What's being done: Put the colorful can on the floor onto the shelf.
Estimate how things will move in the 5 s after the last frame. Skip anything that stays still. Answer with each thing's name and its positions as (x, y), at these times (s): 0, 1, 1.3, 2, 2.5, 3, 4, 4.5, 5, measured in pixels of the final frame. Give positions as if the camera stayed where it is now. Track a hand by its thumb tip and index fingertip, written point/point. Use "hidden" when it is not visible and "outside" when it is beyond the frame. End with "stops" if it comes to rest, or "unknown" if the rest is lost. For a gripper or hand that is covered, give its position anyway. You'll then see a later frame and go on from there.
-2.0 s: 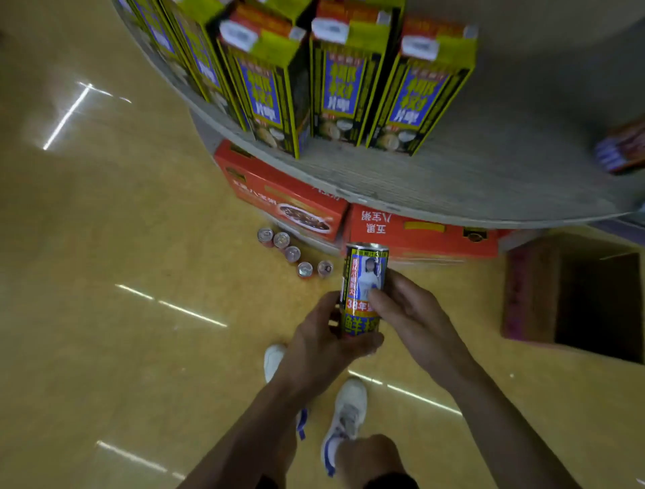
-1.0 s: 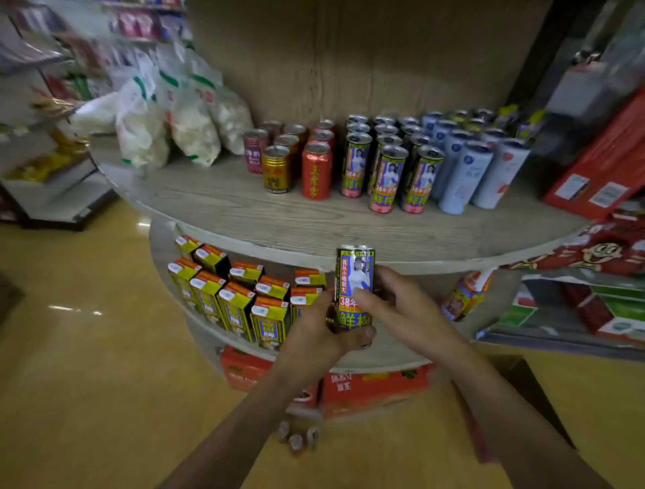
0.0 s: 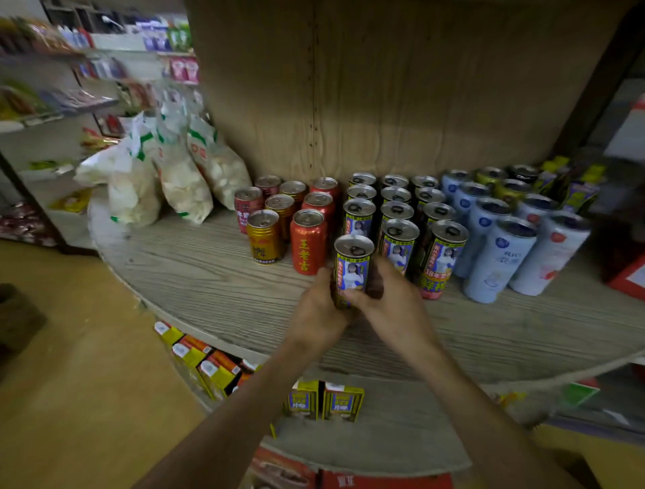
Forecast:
colorful coconut drink can: (353, 270) (355, 251) stops
left hand: (360, 312)/(343, 279) (370, 287)/(349, 252) (362, 290)/(346, 246) (304, 386)/(301, 345) outside outside outside outside outside
right hand: (343, 294)/(356, 265) (356, 303)/(363, 278) (361, 305)/(366, 281) (324, 403)/(326, 363) outside/(325, 486) outside outside outside outside

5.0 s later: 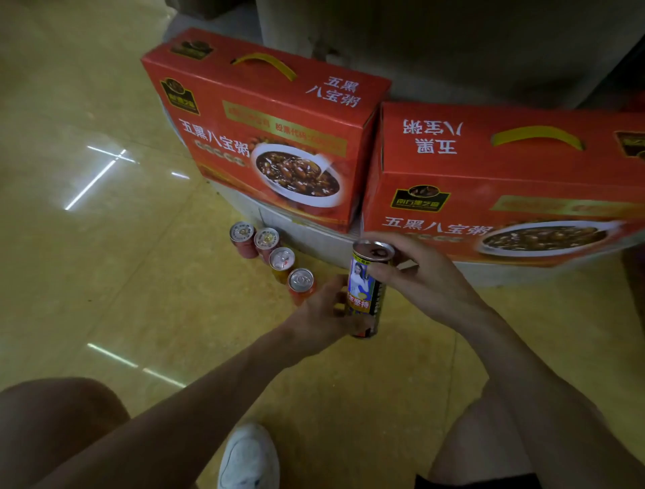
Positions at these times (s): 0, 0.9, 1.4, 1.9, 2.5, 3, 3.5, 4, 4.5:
colorful coconut drink can: (367, 287) (389, 255) (414, 262) outside hidden hidden hidden hidden hidden
left hand: (371, 322)/(363, 290) (404, 291)/(399, 277) (427, 308)/(425, 294) unknown
right hand: (369, 267)/(363, 236) (400, 226)/(383, 222) (424, 261)/(406, 239) outside/(558, 240) unknown

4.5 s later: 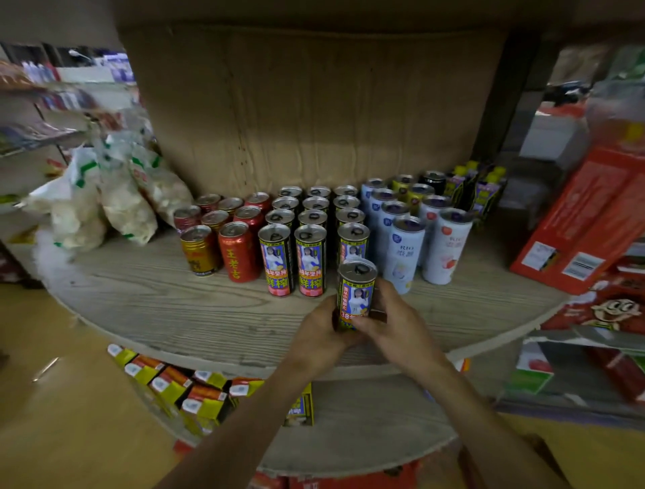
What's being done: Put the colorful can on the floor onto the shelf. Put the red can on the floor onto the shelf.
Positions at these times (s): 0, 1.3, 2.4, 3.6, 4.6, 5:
colorful coconut drink can: (355, 296) (355, 276) (353, 282) stops
left hand: (370, 334)/(356, 302) (360, 314)/(343, 287) (264, 396)/(268, 365) outside outside outside
right hand: (353, 321)/(361, 280) (354, 299)/(361, 274) (293, 392)/(293, 360) outside outside outside

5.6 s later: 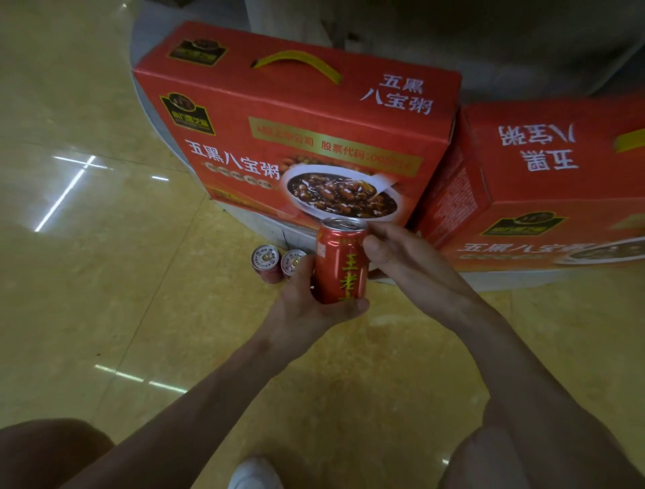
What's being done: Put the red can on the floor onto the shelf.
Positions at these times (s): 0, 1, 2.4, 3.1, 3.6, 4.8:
red herbal tea can: (342, 264) (367, 265) hidden hidden hidden hidden
left hand: (370, 303)/(343, 262) (404, 316)/(374, 268) unknown
right hand: (363, 242)/(352, 223) (373, 253)/(364, 237) unknown

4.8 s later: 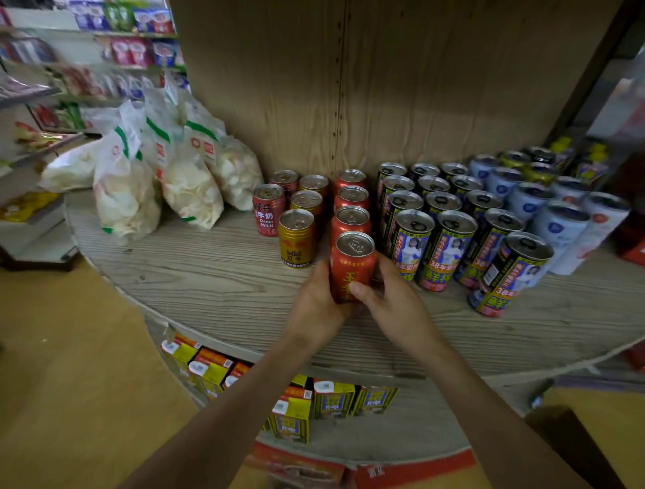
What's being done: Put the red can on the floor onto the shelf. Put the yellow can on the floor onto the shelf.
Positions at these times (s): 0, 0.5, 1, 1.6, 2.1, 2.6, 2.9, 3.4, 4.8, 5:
left hand: (365, 302)/(341, 261) (363, 303)/(339, 263) (362, 305)/(334, 245) (325, 340)/(319, 309) (264, 456)/(270, 414) outside outside outside outside outside
right hand: (349, 283)/(363, 248) (349, 283)/(363, 248) (350, 294)/(363, 253) (352, 342)/(357, 309) (295, 447)/(296, 407) outside outside outside outside outside

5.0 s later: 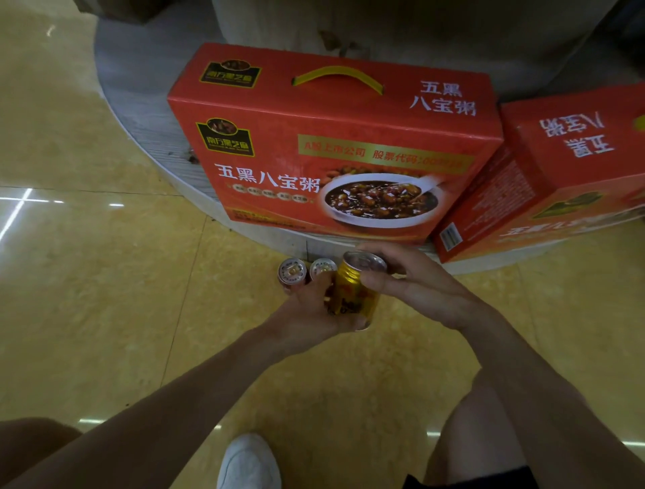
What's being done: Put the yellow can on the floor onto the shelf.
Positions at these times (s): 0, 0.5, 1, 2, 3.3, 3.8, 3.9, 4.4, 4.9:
yellow Red Bull can: (356, 288) (359, 264) (367, 253) (421, 326) hidden hidden hidden hidden hidden
left hand: (368, 316)/(352, 279) (389, 298)/(363, 265) (404, 286)/(359, 252) (466, 383)/(424, 345) unknown
right hand: (357, 273)/(352, 246) (375, 239)/(360, 234) (384, 235)/(361, 235) (437, 307)/(410, 301) unknown

